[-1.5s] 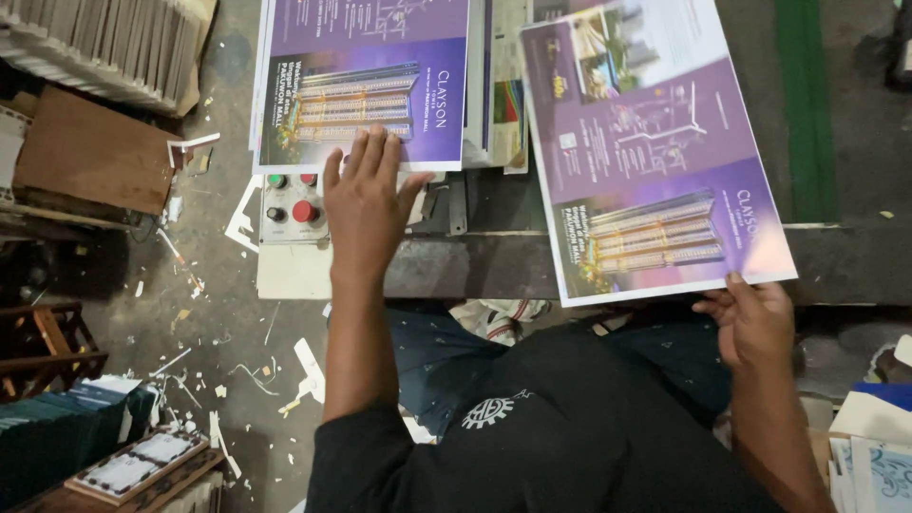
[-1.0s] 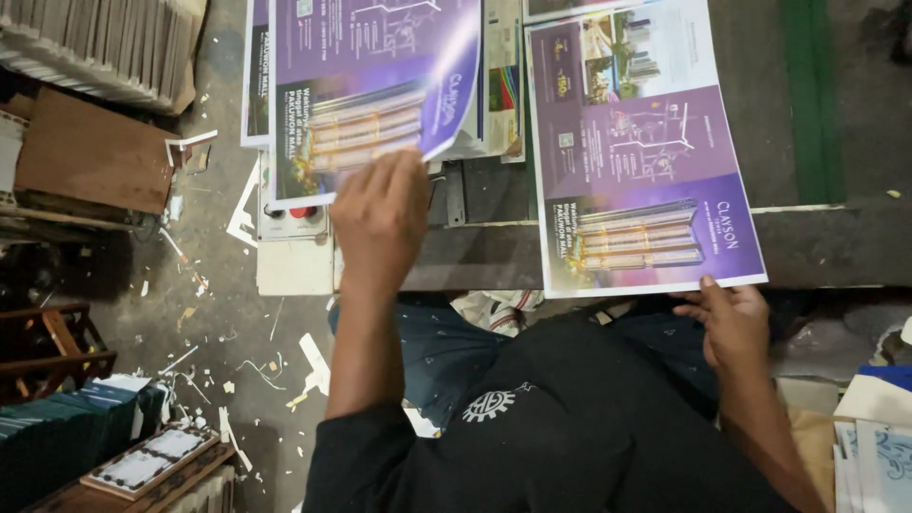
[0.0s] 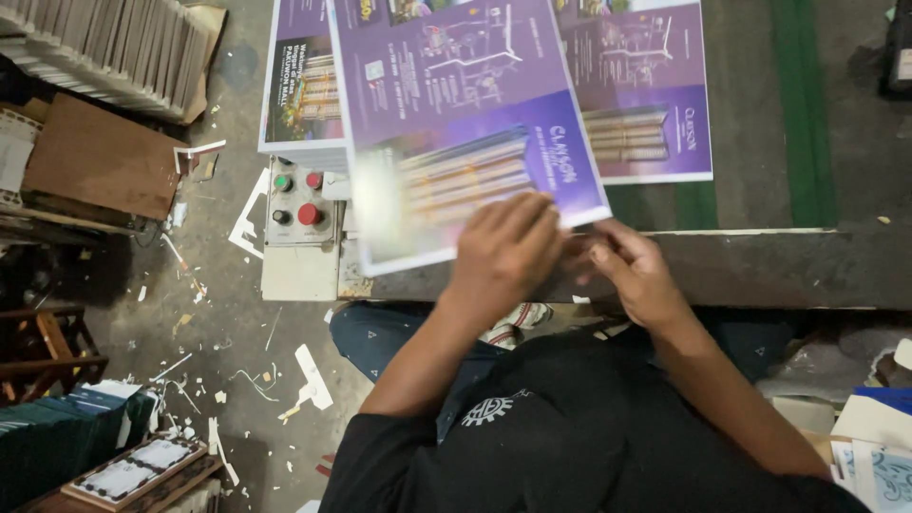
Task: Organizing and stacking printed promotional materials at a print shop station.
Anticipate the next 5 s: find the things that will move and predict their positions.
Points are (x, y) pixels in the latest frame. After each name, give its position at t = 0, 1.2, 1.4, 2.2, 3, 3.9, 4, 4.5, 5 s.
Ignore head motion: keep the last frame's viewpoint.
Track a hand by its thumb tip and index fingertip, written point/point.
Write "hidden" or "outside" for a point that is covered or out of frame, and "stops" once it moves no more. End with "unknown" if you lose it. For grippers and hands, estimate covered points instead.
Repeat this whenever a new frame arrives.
purple Clayson brochure sheet: (459, 97) (648, 164) (635, 149) (630, 60) hidden hidden hidden hidden hidden
purple Clayson brochure sheet: (305, 64) (380, 53) (395, 61) (454, 91) (655, 146) (624, 118) (622, 105) (656, 53) (656, 53)
purple Clayson brochure sheet: hidden hidden (291, 68) (291, 68) (291, 68) (391, 76) (390, 74) (471, 105) (597, 130)
left hand: (559, 230)/(549, 210) (409, 133)/(402, 127) (439, 164)/(430, 153) (549, 228)/(537, 213) (447, 167)/(405, 121) (446, 178)/(441, 168) (443, 179)/(437, 169) (575, 239)/(565, 220) (453, 157)/(433, 127)
right hand: (599, 246)/(585, 225) (734, 293)/(731, 284) (716, 278)/(711, 269) (636, 247)/(627, 225) (732, 278)/(725, 270) (692, 242)/(684, 239) (697, 229)/(690, 225) (623, 255)/(604, 225) (715, 244)/(707, 234)

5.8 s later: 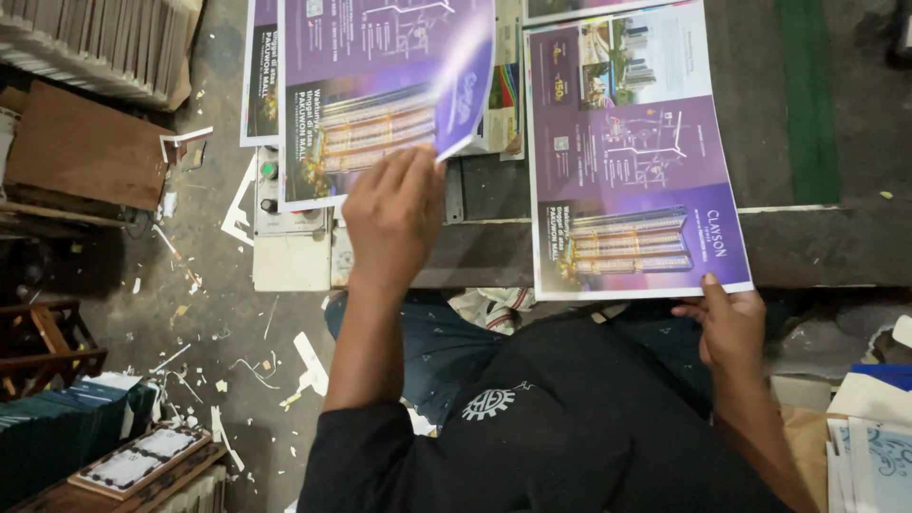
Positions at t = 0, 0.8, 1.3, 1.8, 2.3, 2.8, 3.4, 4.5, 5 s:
purple Clayson brochure sheet: (633, 150) (620, 62) (620, 62) (620, 62) hidden hidden hidden hidden hidden
purple Clayson brochure sheet: (382, 68) (430, 90) (555, 107) (647, 153) (629, 146) (613, 90) (613, 90) (613, 90) hidden
purple Clayson brochure sheet: (261, 68) (261, 68) (261, 68) (261, 68) (363, 48) (341, 56) (496, 97) (628, 158) (619, 99)
purple Clayson brochure sheet: hidden hidden hidden hidden hidden (439, 101) (439, 101) (382, 77) (383, 79)
left hand: (434, 156)/(429, 154) (531, 218)/(520, 199) (500, 182)/(492, 159) (435, 154)/(402, 115) (426, 136)/(415, 133) (396, 132)/(390, 118) (603, 264)/(591, 221) (432, 161)/(421, 148) (432, 170)/(423, 157)
right hand: (708, 274)/(702, 268) (649, 243)/(648, 218) (674, 229)/(665, 218) (731, 271)/(727, 263) (706, 271)/(701, 264) (712, 239)/(724, 223) (627, 221)/(610, 208) (713, 280)/(709, 271) (707, 222)/(705, 211)

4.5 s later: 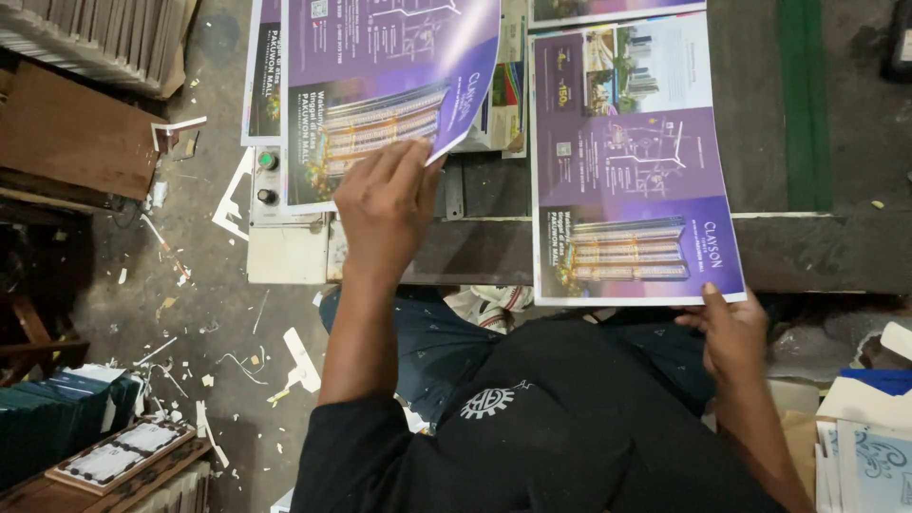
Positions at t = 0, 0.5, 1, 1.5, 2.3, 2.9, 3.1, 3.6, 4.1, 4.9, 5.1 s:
purple Clayson brochure sheet: (630, 160) (623, 100) (673, 47) (673, 47) (673, 47) hidden hidden hidden hidden hidden hidden
purple Clayson brochure sheet: (388, 68) (389, 69) (501, 89) (597, 123) (635, 154) (617, 76) (617, 76) (617, 76) hidden hidden hidden
purple Clayson brochure sheet: (262, 68) (262, 68) (262, 68) (262, 68) (371, 46) (354, 41) (392, 61) (519, 100) (641, 130) (619, 121) (655, 39)
purple Clayson brochure sheet: hidden hidden hidden hidden hidden (447, 91) (447, 91) (447, 91) (375, 42) (382, 57) (371, 54)
left hand: (434, 156)/(424, 142) (434, 165)/(426, 151) (594, 244)/(585, 204) (454, 156)/(420, 114) (421, 134)/(411, 128) (399, 136)/(394, 115) (458, 171)/(455, 154) (581, 257)/(569, 211) (432, 169)/(419, 132) (445, 179)/(439, 149) (415, 153)/(414, 132)
right hand: (708, 284)/(703, 275) (703, 226)/(701, 215) (619, 242)/(595, 221) (708, 249)/(697, 241) (705, 281)/(695, 277) (694, 239)/(707, 219) (665, 251)/(671, 228) (650, 228)/(631, 218) (731, 262)/(723, 254) (697, 237)/(691, 233) (709, 230)/(719, 213)

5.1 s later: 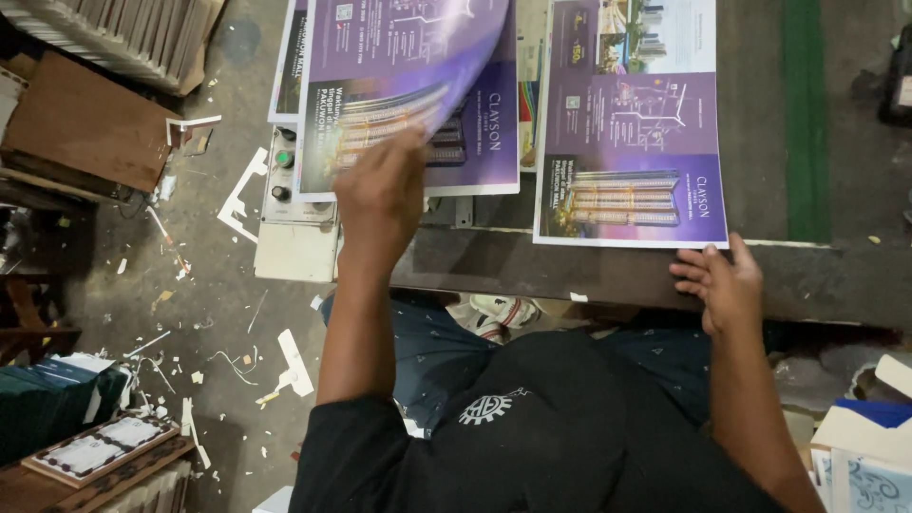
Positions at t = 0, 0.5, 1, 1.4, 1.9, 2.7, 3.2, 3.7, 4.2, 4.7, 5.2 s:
purple Clayson brochure sheet: (399, 60) (498, 98) (601, 135) (654, 169) (624, 153) (650, 62) (650, 62) (650, 62) hidden hidden hidden
purple Clayson brochure sheet: (484, 114) (484, 114) (484, 114) (401, 63) (411, 77) (465, 78) (547, 106) (649, 154) (618, 143) (615, 71) (615, 71)
purple Clayson brochure sheet: hidden hidden hidden hidden hidden (323, 98) (323, 98) (402, 73) (404, 83) (385, 77) (503, 88)
left hand: (429, 158)/(429, 138) (591, 247)/(590, 214) (501, 207)/(482, 162) (450, 168)/(443, 144) (472, 202)/(458, 174) (535, 208)/(536, 175) (576, 256)/(565, 218) (456, 191)/(450, 159) (455, 204)/(451, 176) (422, 181)/(422, 158) (589, 245)/(586, 200)
right hand: (708, 247)/(717, 232) (624, 256)/(607, 229) (720, 257)/(712, 245) (733, 294)/(728, 288) (688, 282)/(676, 278) (640, 255)/(635, 232) (688, 241)/(677, 228) (729, 288)/(722, 281) (686, 278)/(677, 273) (695, 224)/(696, 213) (620, 247)/(605, 223)

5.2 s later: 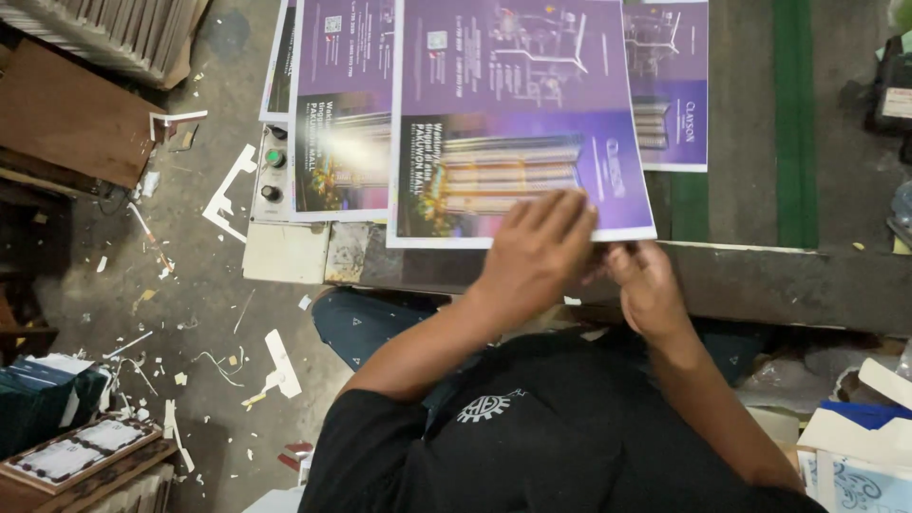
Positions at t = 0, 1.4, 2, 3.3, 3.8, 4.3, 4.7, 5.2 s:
purple Clayson brochure sheet: (513, 86) (633, 125) (620, 89) hidden hidden hidden hidden hidden
purple Clayson brochure sheet: (345, 88) (407, 77) (446, 98) (632, 199) (642, 137) (641, 72) stops
purple Clayson brochure sheet: hidden hidden (283, 22) (340, 85) (396, 123) (453, 105) (631, 126) (626, 191)
left hand: (590, 246)/(589, 201) (450, 185)/(449, 161) (576, 264)/(567, 227) (527, 104)/(521, 96) (462, 229)/(455, 216) (530, 241)/(525, 230) (672, 282)/(665, 249) (299, 178)/(273, 180)
right hand: (618, 250)/(604, 226) (698, 249)/(693, 246) (612, 260)/(602, 234) (791, 282)/(779, 282) (748, 230)/(743, 224) (703, 239)/(706, 216) (718, 239)/(706, 220) (801, 289)/(807, 264)

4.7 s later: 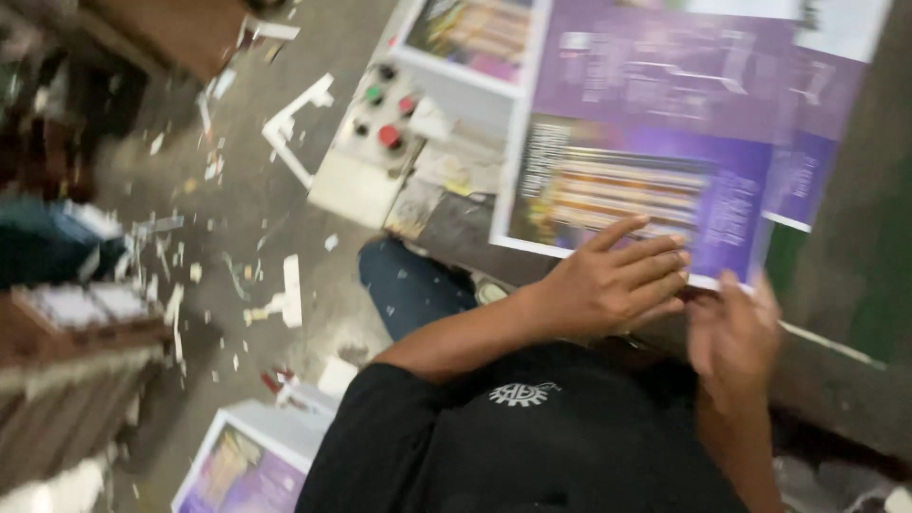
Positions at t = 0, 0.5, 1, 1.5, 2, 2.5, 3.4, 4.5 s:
purple Clayson brochure sheet: (656, 107) (643, 188) (661, 173) (695, 117) outside outside hidden hidden
purple Clayson brochure sheet: (467, 29) (467, 29) (467, 29) (467, 29) outside outside (746, 169) (824, 28)
purple Clayson brochure sheet: hidden hidden hidden hidden hidden outside outside (663, 46)
left hand: (664, 296)/(667, 263) (348, 113)/(323, 109) (349, 114)/(336, 111) (371, 103)/(331, 77) (498, 110)/(488, 64) (620, 190)/(619, 164) (518, 98)/(509, 57) (655, 246)/(665, 211)
right hand: (723, 276)/(717, 256) (789, 348)/(803, 326) (761, 365)/(768, 349) (742, 301)/(751, 284) (753, 252)/(789, 243) (643, 229)/(632, 207) (739, 313)/(735, 303) (667, 233)/(649, 223)

